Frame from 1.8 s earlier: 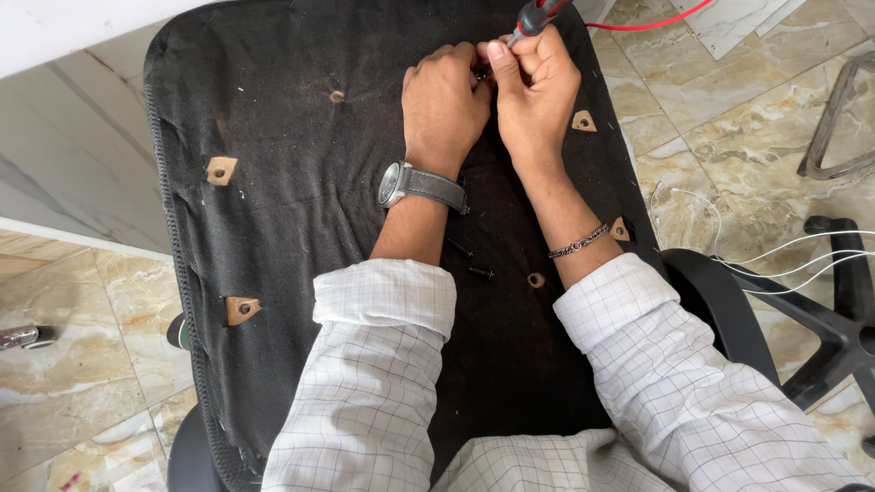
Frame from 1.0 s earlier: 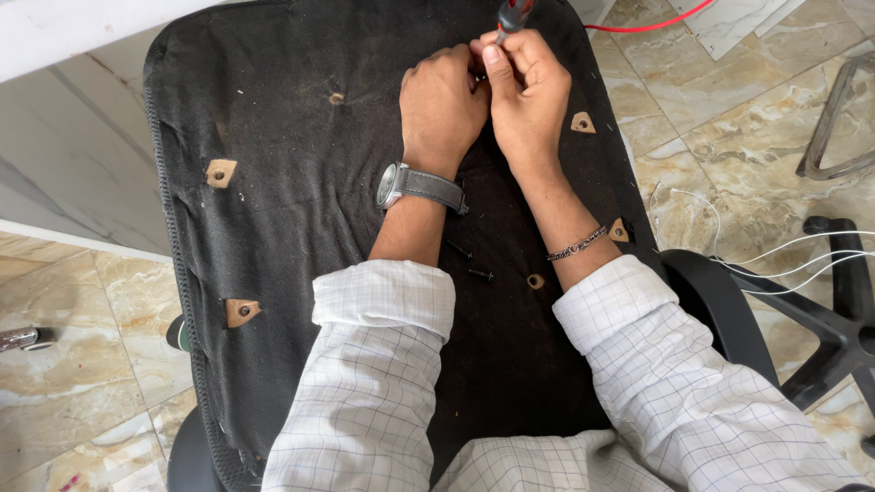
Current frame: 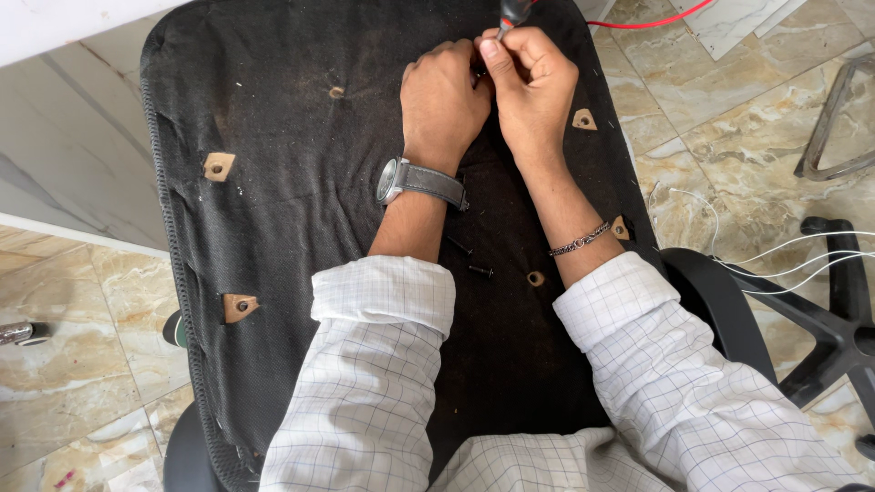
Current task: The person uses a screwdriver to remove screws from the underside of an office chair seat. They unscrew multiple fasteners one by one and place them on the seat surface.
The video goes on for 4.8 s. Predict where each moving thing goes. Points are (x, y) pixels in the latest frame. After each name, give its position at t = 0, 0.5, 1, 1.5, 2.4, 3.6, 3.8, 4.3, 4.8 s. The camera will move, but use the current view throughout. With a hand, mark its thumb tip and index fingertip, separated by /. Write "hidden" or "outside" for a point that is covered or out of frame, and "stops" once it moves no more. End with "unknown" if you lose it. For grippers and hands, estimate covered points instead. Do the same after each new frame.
red and black screwdriver: (513, 12) (518, 11) (515, 12) (520, 15) (523, 16) outside (611, 13) (623, 84) (619, 79)
silver screw: hidden hidden hidden hidden hidden (483, 67) (487, 85) (424, 159) hidden
short black screw: (480, 271) (480, 271) (480, 271) (480, 271) (480, 271) (480, 271) (480, 271) (480, 271) (478, 241)
left hand: (480, 77)/(473, 69) (485, 77)/(470, 63) (482, 78)/(469, 60) (482, 76)/(471, 64) (471, 70)/(471, 58) (506, 73)/(490, 73) (489, 73)/(482, 70) (451, 163)/(443, 150) (451, 184)/(451, 175)
right hand: (485, 40)/(487, 45) (491, 41)/(496, 42) (484, 47)/(487, 53) (492, 43)/(493, 46) (496, 40)/(496, 36) (519, 27)/(517, 34) (521, 64)/(518, 63) (525, 141)/(528, 140) (527, 139)/(529, 142)

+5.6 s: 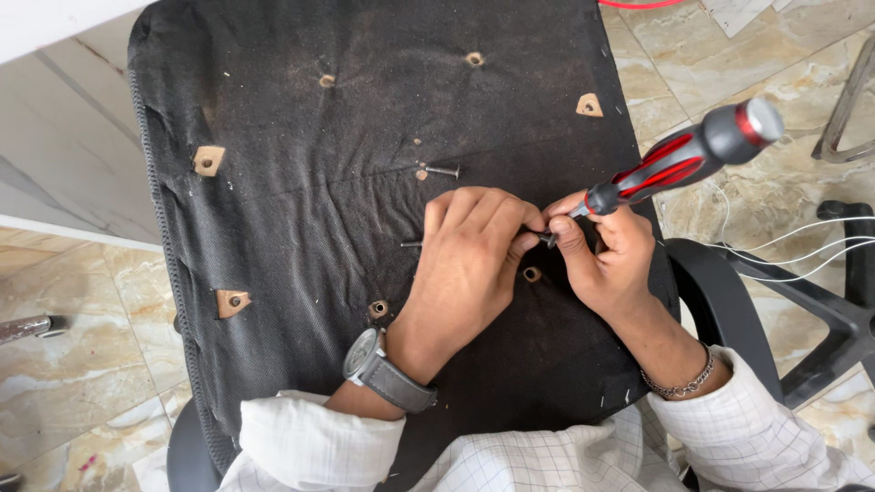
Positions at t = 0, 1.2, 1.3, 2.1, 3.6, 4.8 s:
red and black screwdriver: (666, 165) (752, 125) (761, 134) (751, 173) (755, 197) (730, 230)
short black screw: (545, 239) (604, 188) (602, 199) (583, 235) (555, 243) (524, 265)
left hand: (533, 233)/(538, 223) (619, 187)/(617, 182) (622, 195)/(620, 186) (599, 221)/(599, 204) (596, 222)/(608, 206) (597, 213)/(602, 194)
right hand: (550, 217)/(556, 210) (631, 182)/(646, 184) (639, 178)/(653, 183) (641, 205)/(657, 204) (636, 197)/(644, 201) (623, 196)/(626, 199)

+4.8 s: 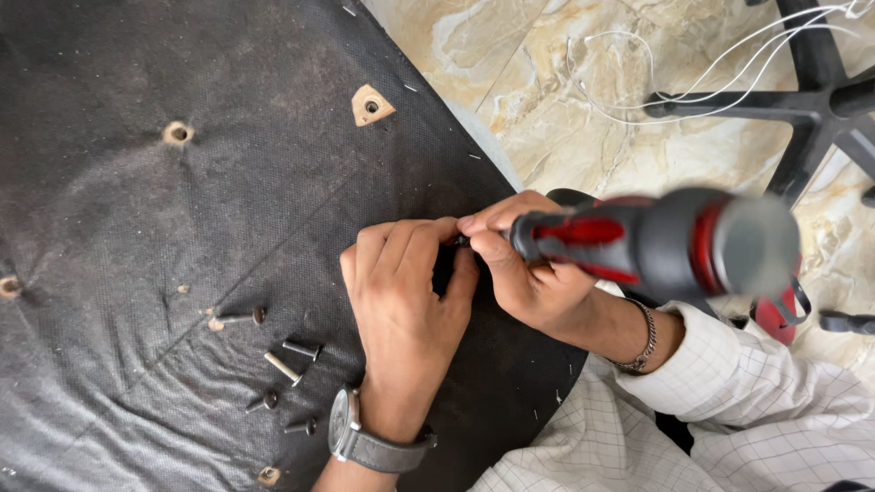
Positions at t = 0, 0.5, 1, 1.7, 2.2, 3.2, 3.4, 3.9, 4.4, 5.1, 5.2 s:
red and black screwdriver: (615, 242) (704, 134) (686, 216) (636, 266) (610, 252) (588, 257) (597, 171) (595, 220) (552, 238) (537, 217) (533, 222)
short black screw: (461, 241) (444, 232) (460, 260) (463, 264) (456, 271) (471, 266) (474, 265) hidden hidden hidden hidden
left hand: (463, 248)/(456, 228) (448, 237)/(442, 226) (456, 272)/(457, 257) (463, 271)/(460, 256) (461, 274)/(460, 262) (473, 272)/(461, 259) (476, 276)/(462, 260) (475, 272)/(463, 259) (468, 275)/(461, 259) stops
right hand: (473, 236)/(484, 230) (573, 193)/(571, 189) (537, 242)/(529, 232) (491, 264)/(492, 257) (483, 274)/(482, 264) (481, 277)/(475, 263) (486, 253)/(480, 242) (473, 268)/(469, 256) (471, 272)/(470, 262) (469, 267)/(472, 254) (468, 265)/(468, 252)

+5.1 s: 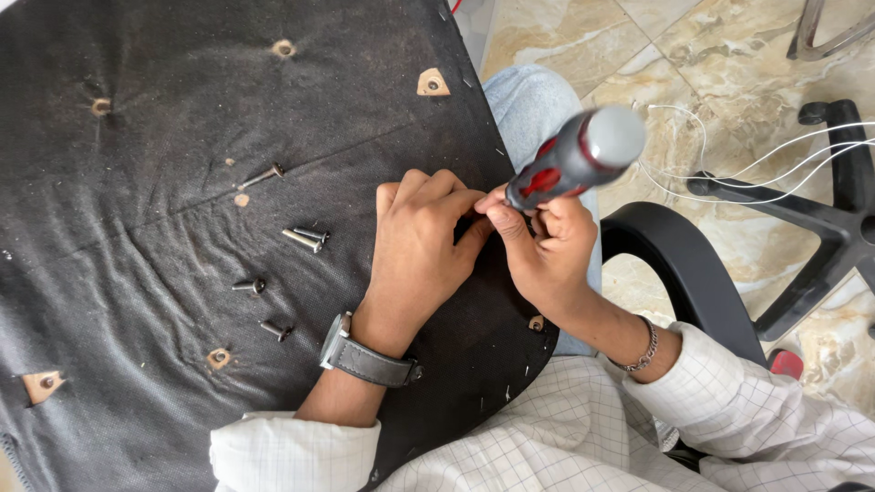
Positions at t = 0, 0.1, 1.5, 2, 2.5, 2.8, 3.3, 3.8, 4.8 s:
red and black screwdriver: (561, 167) (556, 174) (597, 165) (611, 172) (600, 155) (584, 164) (562, 183) (606, 145) (573, 174)
right hand: (494, 207)/(498, 197) (493, 208)/(494, 198) (504, 203)/(499, 182) (503, 202)/(502, 196) (506, 199)/(497, 191) (502, 204)/(496, 185) (488, 210)/(489, 200) (514, 194)/(497, 184) (495, 209)/(495, 196)

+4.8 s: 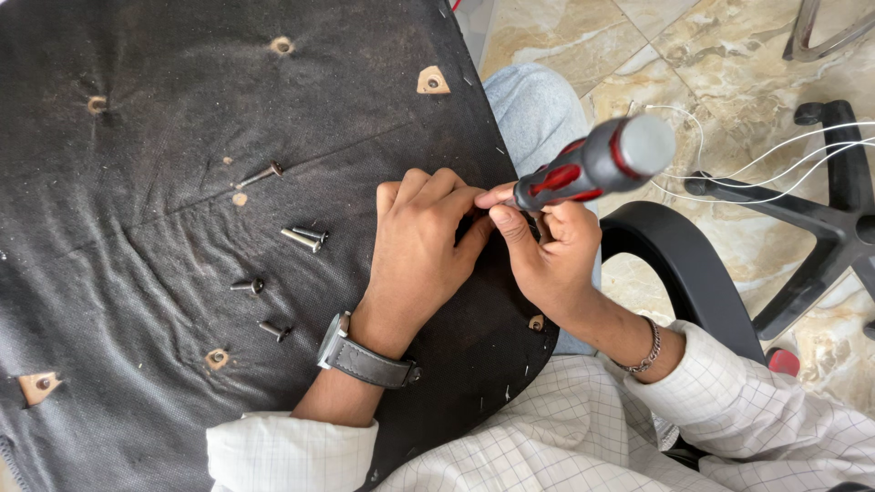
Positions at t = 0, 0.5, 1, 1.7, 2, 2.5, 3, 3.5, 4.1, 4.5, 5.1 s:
red and black screwdriver: (574, 172) (610, 135) (580, 174) (564, 154) (565, 167) (616, 107) (592, 146) (552, 195) (578, 184) (575, 174) (561, 177)
right hand: (495, 207)/(495, 194) (512, 197)/(502, 189) (500, 205)/(491, 187) (497, 204)/(492, 193) (487, 209)/(493, 196) (509, 192)/(509, 182) (506, 199)/(495, 181) (487, 211)/(485, 196) (493, 205)/(492, 197) (496, 203)/(488, 185) (485, 208)/(488, 199)

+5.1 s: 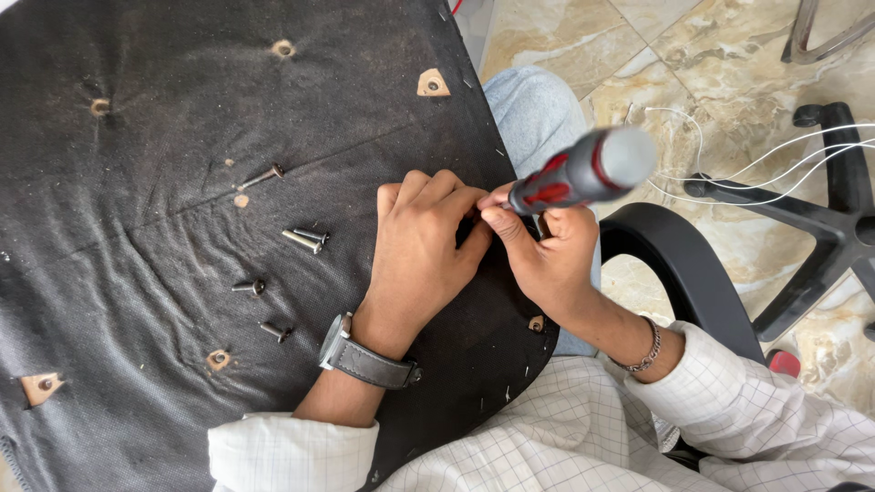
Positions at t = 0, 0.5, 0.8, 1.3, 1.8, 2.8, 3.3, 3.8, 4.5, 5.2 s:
red and black screwdriver: (561, 179) (557, 145) (557, 165) (552, 188) (556, 215) (568, 154) (574, 184) (600, 144) (563, 181) (566, 180)
right hand: (485, 211)/(489, 202) (496, 201)/(489, 195) (487, 208)/(495, 197) (484, 209)/(488, 200) (488, 213)/(492, 202) (504, 203)/(498, 190) (496, 208)/(488, 193) (508, 196)/(497, 192) (491, 210)/(486, 200) (498, 207)/(485, 192)

